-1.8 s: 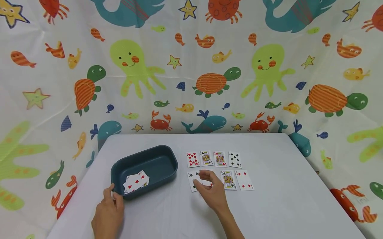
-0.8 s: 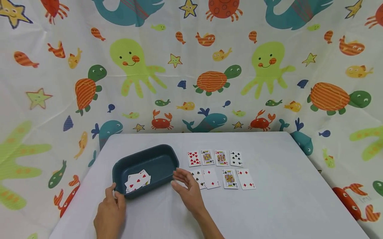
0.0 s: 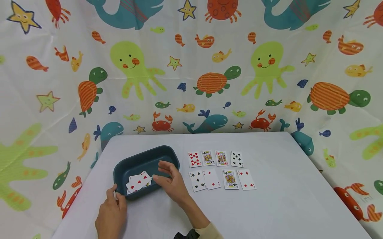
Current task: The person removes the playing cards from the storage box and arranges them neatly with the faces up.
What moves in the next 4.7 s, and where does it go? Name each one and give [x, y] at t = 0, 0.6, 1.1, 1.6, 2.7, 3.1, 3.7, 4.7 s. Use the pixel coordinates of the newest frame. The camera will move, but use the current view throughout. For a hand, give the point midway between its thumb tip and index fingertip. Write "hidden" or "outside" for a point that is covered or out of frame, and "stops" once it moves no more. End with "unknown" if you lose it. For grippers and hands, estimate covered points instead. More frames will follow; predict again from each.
three of hearts playing card: [139, 182] [139, 182] [139, 182] [139, 182] [134, 185] [134, 184] [135, 179] [142, 173]
right hand: [153, 170] [136, 169] [130, 173] [127, 180] [129, 182] [129, 183] [132, 180] [136, 173]

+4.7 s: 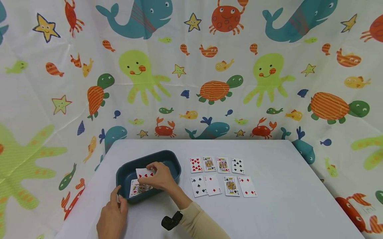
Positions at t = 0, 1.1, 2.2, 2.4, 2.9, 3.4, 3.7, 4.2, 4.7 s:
three of hearts playing card: [145, 175] [166, 175] [188, 176] [191, 180] [193, 190] [198, 202] [201, 208] stops
right hand: [139, 175] [160, 174] [183, 178] [185, 182] [187, 194] [192, 210] [194, 218] [194, 221] [194, 222]

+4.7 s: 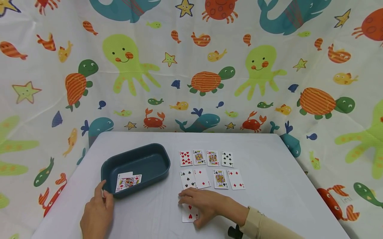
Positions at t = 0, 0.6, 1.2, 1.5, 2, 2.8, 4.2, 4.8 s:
three of hearts playing card: [190, 208] [192, 199] stops
right hand: [182, 216] [177, 206] [168, 177] [162, 168] [150, 160] [143, 153] [120, 174] [123, 179]

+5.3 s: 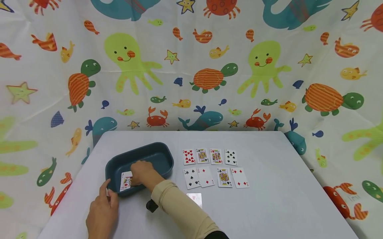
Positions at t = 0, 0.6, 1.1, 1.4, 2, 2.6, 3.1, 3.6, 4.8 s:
queen of diamonds playing card: [128, 182] [128, 180] [128, 181] [128, 181] [135, 173] [138, 174] [138, 175] [138, 173] [153, 166]
right hand: [129, 180] [129, 181] [129, 183] [128, 182] [134, 176] [131, 175] [133, 177] [133, 175] [148, 167]

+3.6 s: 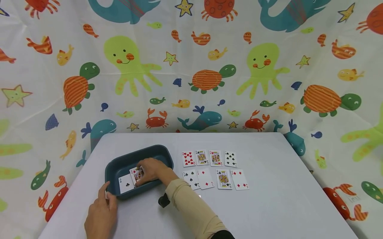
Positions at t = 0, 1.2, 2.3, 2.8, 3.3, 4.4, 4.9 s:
queen of diamonds playing card: [138, 175] [152, 168] [194, 178] [207, 191] [212, 205] [212, 209] [212, 209]
right hand: [132, 177] [148, 169] [190, 180] [203, 193] [207, 208] [205, 210] [199, 200]

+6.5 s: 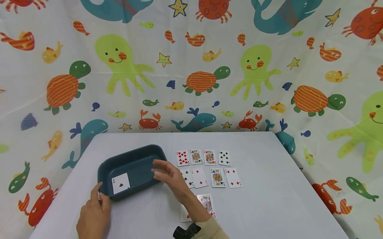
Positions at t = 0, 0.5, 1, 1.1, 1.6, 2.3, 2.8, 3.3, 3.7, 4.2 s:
right hand: [151, 168] [137, 164] [124, 162] [122, 163] [116, 166] [111, 178] [112, 182] stops

